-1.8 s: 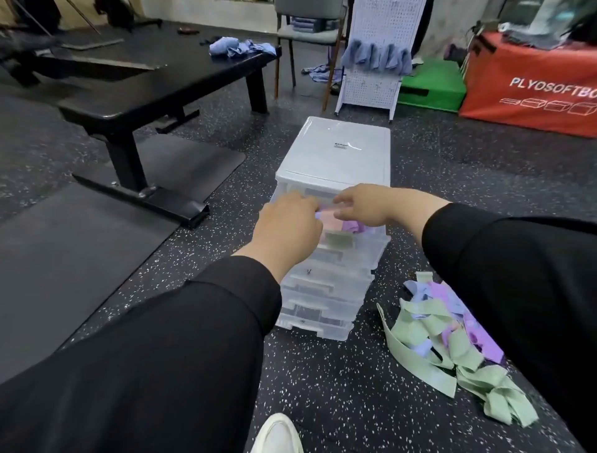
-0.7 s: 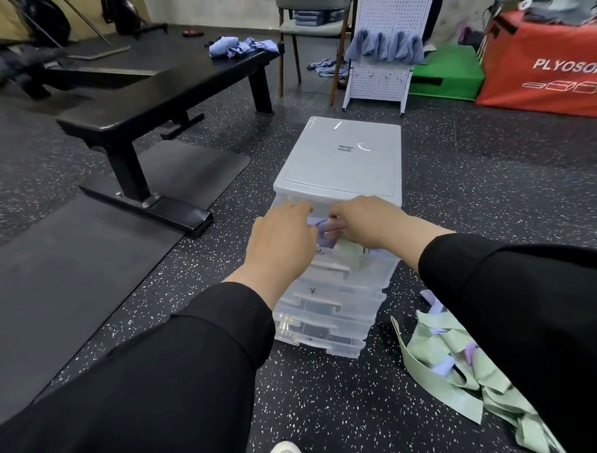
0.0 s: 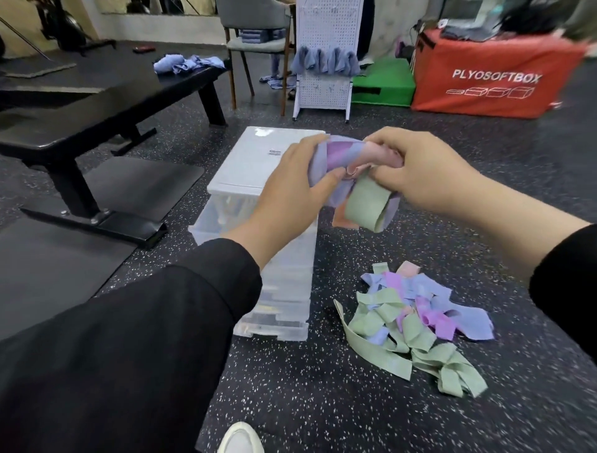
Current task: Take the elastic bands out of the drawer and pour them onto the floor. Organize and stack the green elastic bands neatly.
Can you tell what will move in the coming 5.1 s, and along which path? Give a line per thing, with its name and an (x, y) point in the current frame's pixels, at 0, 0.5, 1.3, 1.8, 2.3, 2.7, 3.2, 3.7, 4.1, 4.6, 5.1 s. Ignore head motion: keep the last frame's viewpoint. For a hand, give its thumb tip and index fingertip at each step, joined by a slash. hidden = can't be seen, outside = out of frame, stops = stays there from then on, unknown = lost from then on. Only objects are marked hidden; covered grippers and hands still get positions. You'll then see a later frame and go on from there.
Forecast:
bunch of multicolored elastic bands: (354, 179) (448, 273) (419, 309) (421, 304) (421, 304) hidden hidden hidden hidden hidden hidden
green elastic band: hidden hidden (442, 352) (442, 352) (457, 339) (450, 312) (439, 309) (433, 321) (432, 333) (439, 337) (439, 327)
green elastic band: hidden hidden hidden (446, 379) (446, 379) (446, 379) (446, 379) (446, 379) (446, 379) (442, 378) (452, 361)
left hand: (338, 170)/(329, 141) (418, 253)/(410, 259) (400, 336)/(393, 328) (411, 334)/(403, 333) (431, 326)/(428, 320) (453, 307)/(452, 295) (448, 271)/(449, 274) (433, 290)/(438, 305) (433, 314)/(425, 317) (439, 322)/(430, 323) (439, 305)/(431, 310)
right hand: (379, 172)/(360, 159) (457, 270)/(446, 258) (450, 347)/(450, 333) (458, 368)/(466, 356) (458, 320)/(462, 321) (455, 293)/(454, 292) (455, 280)/(447, 285) (464, 345)/(460, 353) (473, 371)/(468, 364) (468, 381)/(461, 376) (474, 338)/(474, 329)

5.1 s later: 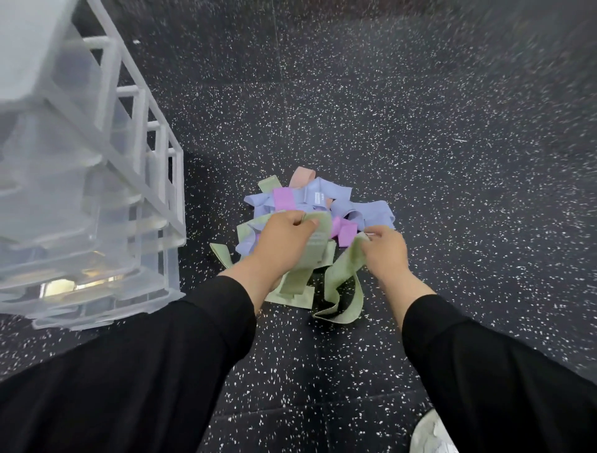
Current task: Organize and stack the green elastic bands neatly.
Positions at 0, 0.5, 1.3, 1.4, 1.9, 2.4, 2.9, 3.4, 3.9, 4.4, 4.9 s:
green elastic band: (311, 252) (248, 223) hidden (153, 357) (200, 348) (391, 241) (348, 312) (308, 360) hidden hidden hidden
green elastic band: (343, 276) (350, 196) (281, 327) (294, 306) (290, 273) (385, 224) (345, 305) (308, 354) stops
green elastic band: (282, 296) (282, 296) (282, 296) (282, 296) (282, 296) (282, 296) (282, 296) (282, 296) (282, 296) (282, 296) (252, 289)
left hand: (313, 220)/(298, 232) (248, 115)/(248, 161) outside/(289, 18) outside/(299, 27) unknown
right hand: (366, 241)/(366, 229) (356, 137)/(343, 121) unknown

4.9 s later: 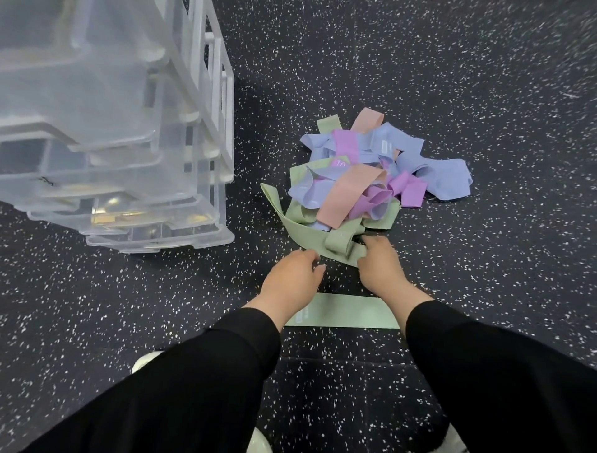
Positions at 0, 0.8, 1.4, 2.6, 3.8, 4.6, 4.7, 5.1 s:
green elastic band: (308, 237) (346, 263) (395, 351) (360, 323) (352, 314) stops
green elastic band: (342, 237) (342, 237) (342, 237) (342, 237) (344, 233) (417, 185) (414, 196) (418, 179)
left hand: (321, 263)/(316, 258) (338, 252)/(334, 240) (320, 277)/(313, 273) (286, 302)/(276, 299) (311, 257)/(306, 262) (388, 181)/(396, 144) (402, 185)/(418, 165) (381, 224)/(375, 228)
right hand: (366, 260)/(362, 241) (353, 253)/(343, 248) (433, 212)/(425, 202) (428, 303)/(434, 303) (346, 237)/(344, 243) (471, 123)/(453, 92) (474, 122)/(456, 78) (478, 127)/(466, 114)

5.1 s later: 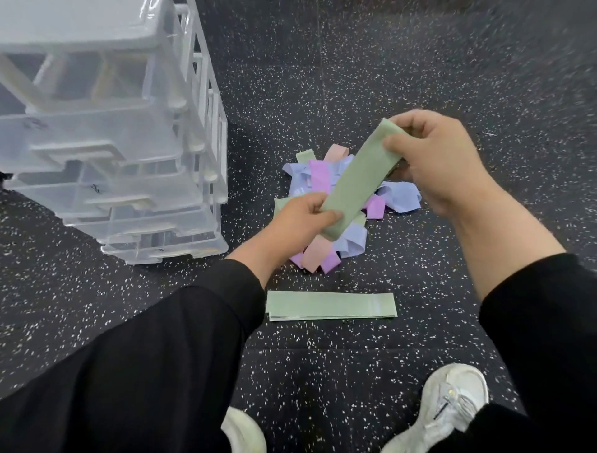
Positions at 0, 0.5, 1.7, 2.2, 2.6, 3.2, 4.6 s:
green elastic band: (360, 179) (344, 266) (333, 306) stops
green elastic band: (283, 205) (283, 205) (283, 205) (283, 205) (295, 194) (301, 177) (318, 132)
left hand: (339, 213)/(337, 218) (285, 276)/(287, 277) (300, 264)/(293, 267) (290, 235)/(287, 229) (277, 207)/(277, 197) (283, 181)/(294, 174) (316, 32)/(307, 56)
right hand: (387, 143)/(378, 136) (408, 255)/(405, 250) (346, 256)/(344, 254) (324, 229)/(321, 219) (310, 229)/(304, 211) (319, 199)/(321, 184) (325, 84)/(327, 103)

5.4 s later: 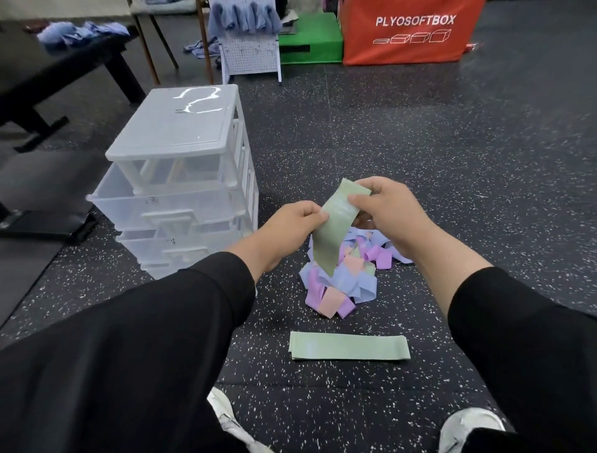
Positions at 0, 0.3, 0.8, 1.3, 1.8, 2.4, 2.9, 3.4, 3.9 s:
green elastic band: (335, 224) (338, 263) (356, 304) (354, 318) (359, 320) (352, 337) (354, 344) stops
left hand: (326, 214)/(325, 225) (322, 281)/(324, 274) (290, 313)/(304, 310) (301, 310)/(312, 310) (313, 310)/(314, 314) (298, 328)/(303, 324) (301, 328)/(296, 324) (319, 348)/(321, 328) (320, 293)/(319, 288)
right hand: (351, 199)/(348, 196) (381, 224)/(375, 229) (422, 288)/(416, 284) (420, 313)/(419, 307) (415, 315)/(410, 312) (416, 339)/(404, 334) (407, 344)/(407, 338) (384, 348)/(377, 334) (370, 286)/(365, 275)

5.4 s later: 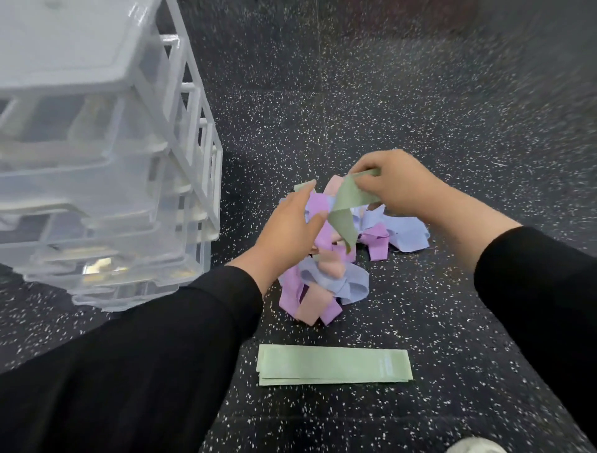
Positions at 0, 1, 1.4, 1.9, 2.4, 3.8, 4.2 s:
green elastic band: (346, 205) (362, 321) (350, 346) (339, 360) (336, 365) stops
left hand: (323, 211)/(313, 181) (318, 382)/(311, 367) (265, 366)/(260, 367) (265, 369)/(262, 370) (271, 354)/(260, 345) (293, 269)/(288, 268) (292, 269)/(288, 266)
right hand: (362, 179)/(352, 183) (442, 266)/(439, 247) (443, 339)/(430, 323) (413, 350)/(411, 337) (401, 347)/(407, 330) (343, 260)/(340, 247) (357, 255)/(349, 250)

